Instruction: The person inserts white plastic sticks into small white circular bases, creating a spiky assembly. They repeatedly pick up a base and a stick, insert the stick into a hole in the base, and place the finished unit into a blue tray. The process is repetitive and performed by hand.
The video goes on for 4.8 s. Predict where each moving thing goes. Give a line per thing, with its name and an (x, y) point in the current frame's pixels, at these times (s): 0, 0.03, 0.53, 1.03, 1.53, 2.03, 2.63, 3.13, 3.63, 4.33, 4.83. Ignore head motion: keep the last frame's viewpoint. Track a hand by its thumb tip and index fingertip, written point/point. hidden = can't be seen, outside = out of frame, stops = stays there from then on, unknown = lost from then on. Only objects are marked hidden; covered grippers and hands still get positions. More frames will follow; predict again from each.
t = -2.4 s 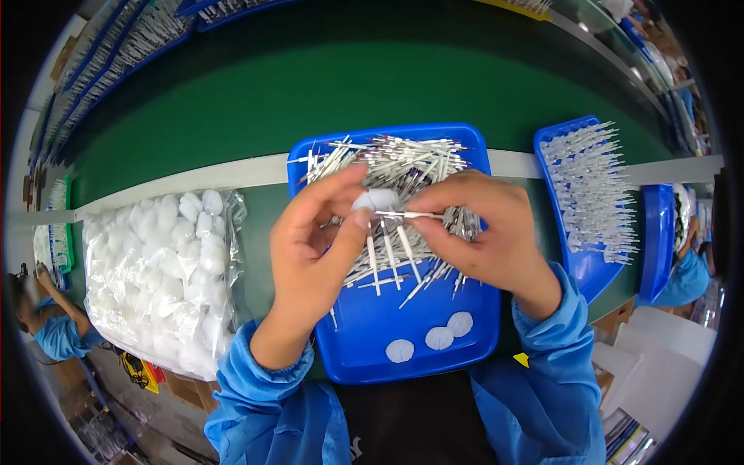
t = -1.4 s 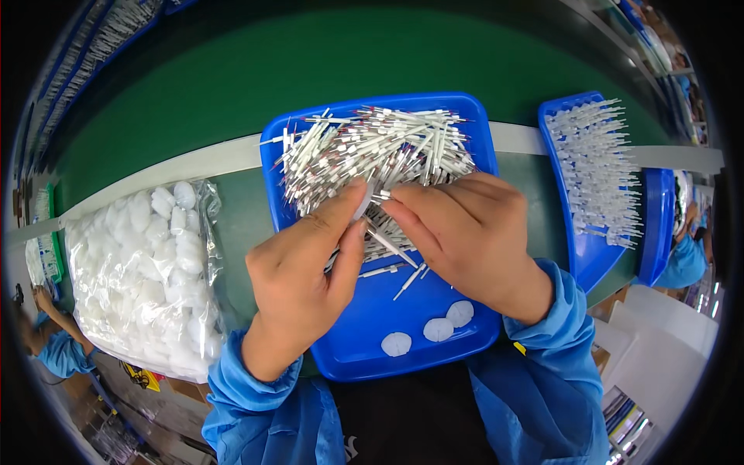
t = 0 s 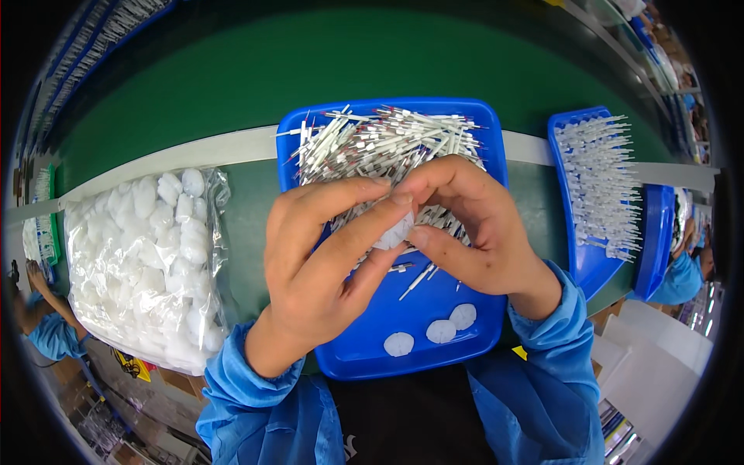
white round plastic base: (395, 229) (394, 230) (390, 253) (363, 200) (362, 197) (380, 206) (373, 209) (390, 238) (409, 258) (409, 306) (557, 271)
white plastic stick: hidden hidden hidden (483, 196) (410, 213) (406, 205) (399, 203) hidden hidden hidden hidden
left hand: (382, 246)/(399, 199) (383, 246)/(400, 200) (399, 270)/(410, 229) (346, 236)/(368, 162) (351, 225)/(358, 178) (363, 224)/(380, 187) (376, 243)/(369, 191) (389, 260)/(386, 213) (393, 276)/(409, 233) (383, 314)/(399, 297) (381, 346)/(390, 314)
right hand: (406, 237)/(399, 193) (406, 236)/(399, 193) (437, 279)/(433, 269) (462, 221)/(488, 200) (416, 226)/(413, 203) (410, 219)/(420, 205) (407, 232)/(413, 202) (407, 244)/(403, 199) (422, 270)/(421, 231) (432, 320)/(431, 304) (558, 287)/(569, 279)

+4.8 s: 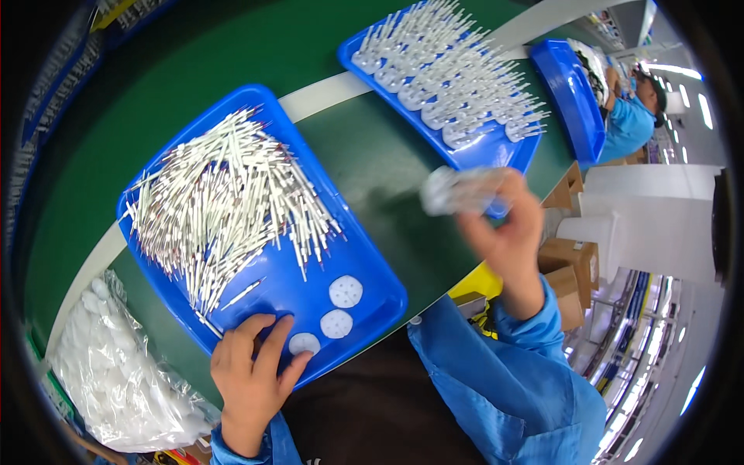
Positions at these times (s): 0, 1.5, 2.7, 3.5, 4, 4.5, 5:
white round plastic base: (303, 345) (162, 241) (176, 249) (190, 259) (194, 258) (198, 261) (211, 261)
white plastic stick: hidden (218, 220) (194, 228) hidden hidden hidden hidden
left hand: (302, 353)/(283, 321) (188, 249)/(164, 218) (201, 264)/(171, 227) (205, 268)/(192, 282) (214, 278)/(200, 283) (217, 278)/(201, 284) (220, 279)/(206, 277)
right hand: (452, 207)/(459, 192) (226, 228)/(206, 211) (207, 238)/(195, 219) (215, 252)/(195, 226) (229, 272)/(194, 229) (222, 258)/(203, 230) (236, 242)/(229, 230)

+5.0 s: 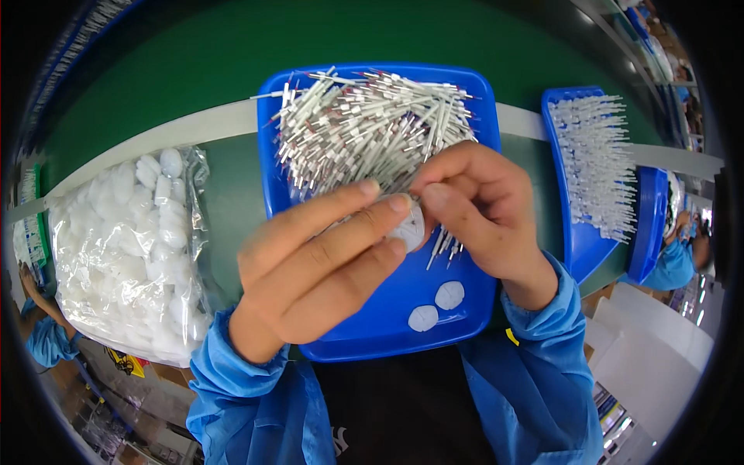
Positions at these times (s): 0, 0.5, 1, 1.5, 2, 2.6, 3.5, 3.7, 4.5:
white round plastic base: (406, 224) (378, 210) (356, 191) (362, 193) (355, 195) (345, 183) (361, 198) (379, 210) (397, 226)
white plastic stick: hidden (401, 260) (382, 245) (385, 244) (386, 247) (383, 218) hidden hidden hidden
white plastic stick: hidden hidden hidden hidden (392, 212) (406, 198) (386, 191) hidden hidden
left hand: (380, 241)/(382, 235) (374, 217)/(373, 186) (354, 207)/(353, 167) (360, 208)/(363, 169) (356, 208)/(351, 164) (342, 200)/(346, 159) (355, 210)/(358, 182) (355, 215)/(348, 222) (369, 236)/(367, 245)
right hand: (422, 215)/(420, 199) (468, 254)/(460, 244) (481, 261)/(472, 243) (454, 181)/(445, 172) (402, 213)/(400, 197) (418, 206)/(402, 190) (387, 210)/(397, 190) (405, 211)/(403, 167) (412, 237)/(406, 193)

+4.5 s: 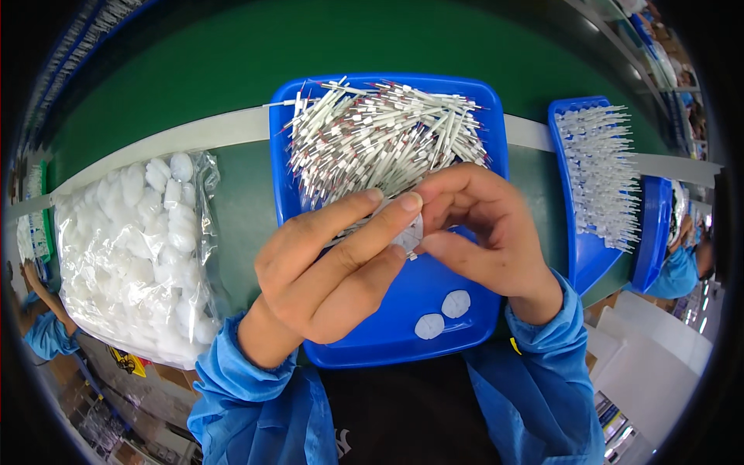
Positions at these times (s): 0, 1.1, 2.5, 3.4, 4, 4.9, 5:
white round plastic base: (407, 232) (373, 208) (368, 195) (396, 224) (404, 227) (404, 238) (403, 238)
white plastic stick: hidden (384, 266) (377, 237) hidden hidden hidden hidden
white plastic stick: hidden (399, 263) (396, 229) hidden hidden hidden hidden
white plastic stick: hidden (447, 246) (395, 198) hidden hidden hidden hidden
left hand: (379, 242)/(377, 251) (370, 219)/(354, 188) (351, 206)/(366, 173) (376, 238)/(369, 236) (385, 245)/(379, 254) (380, 264)/(401, 268) (379, 264)/(401, 268)
right hand: (421, 243)/(416, 201) (445, 252)/(444, 241) (393, 213)/(405, 205) (414, 229)/(407, 192) (414, 248)/(413, 197) (422, 246)/(412, 211) (421, 249)/(411, 212)

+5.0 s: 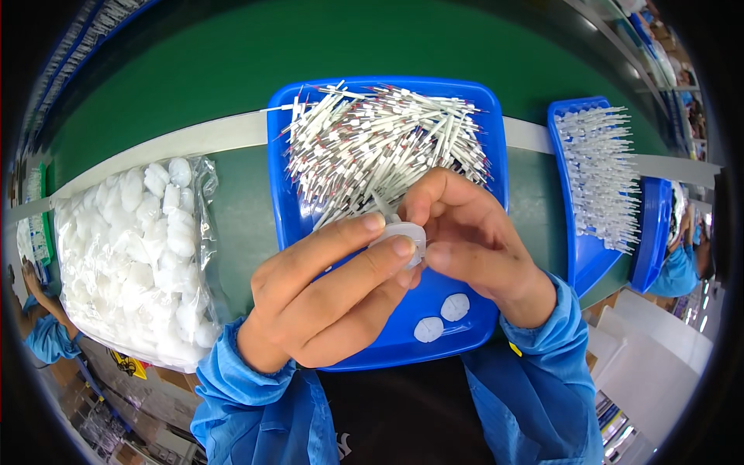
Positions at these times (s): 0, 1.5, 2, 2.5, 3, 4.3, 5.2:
white round plastic base: (401, 244) (358, 215) (344, 194) (363, 202) (361, 204) (394, 241) (350, 204)
white plastic stick: hidden (353, 275) (363, 245) hidden hidden hidden hidden
white plastic stick: hidden (367, 272) (372, 241) hidden hidden hidden hidden
white plastic stick: hidden (389, 265) (385, 225) hidden hidden hidden hidden
white plastic stick: hidden (406, 231) (393, 210) (389, 202) (388, 197) hidden (391, 254)
left hand: (378, 270)/(400, 274) (346, 218)/(358, 181) (345, 219)/(346, 171) (356, 223)/(364, 183) (373, 237)/(361, 179) (383, 253)/(393, 211) (335, 234)/(365, 174)
right hand: (419, 255)/(410, 219) (417, 237)/(399, 217) (400, 232)/(392, 204) (396, 218)/(408, 206) (396, 219)/(399, 194) (409, 240)/(405, 199) (438, 249)/(441, 238)

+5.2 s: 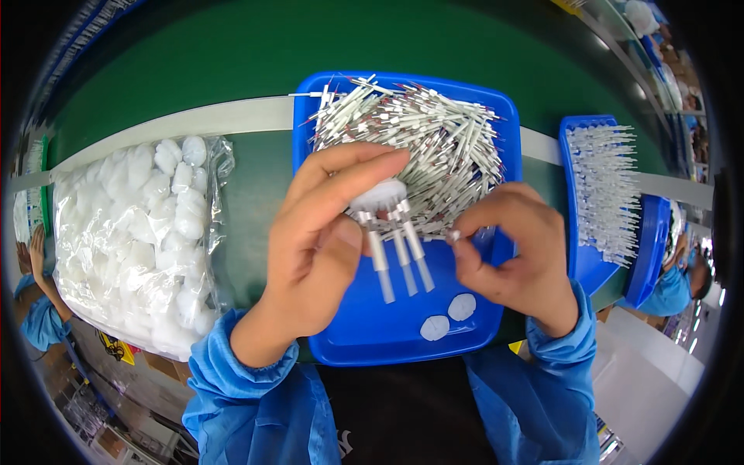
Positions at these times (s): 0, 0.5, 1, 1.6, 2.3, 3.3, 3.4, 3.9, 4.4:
white round plastic base: (378, 194) (381, 188) (380, 190) (390, 205) (403, 232) (417, 234) (411, 234) (429, 253) (410, 282)
white plastic stick: (415, 246) (425, 229) hidden hidden hidden hidden hidden hidden hidden
white plastic stick: (456, 236) (433, 205) (420, 205) (414, 200) hidden hidden hidden hidden hidden
left hand: (359, 223)/(396, 165) (365, 213)/(377, 166) (373, 216)/(385, 172) (385, 230)/(392, 186) (403, 252)/(407, 202) (400, 248)/(422, 207) (400, 244)/(424, 208) (414, 265)/(430, 221) (379, 297)/(405, 266)
right hand: (454, 247)/(459, 236) (436, 218)/(436, 197) (420, 226)/(429, 205) (419, 219)/(429, 202) (425, 237)/(421, 195) (425, 253)/(427, 201) (424, 248)/(427, 202) (437, 248)/(442, 225) (436, 298)/(438, 283)

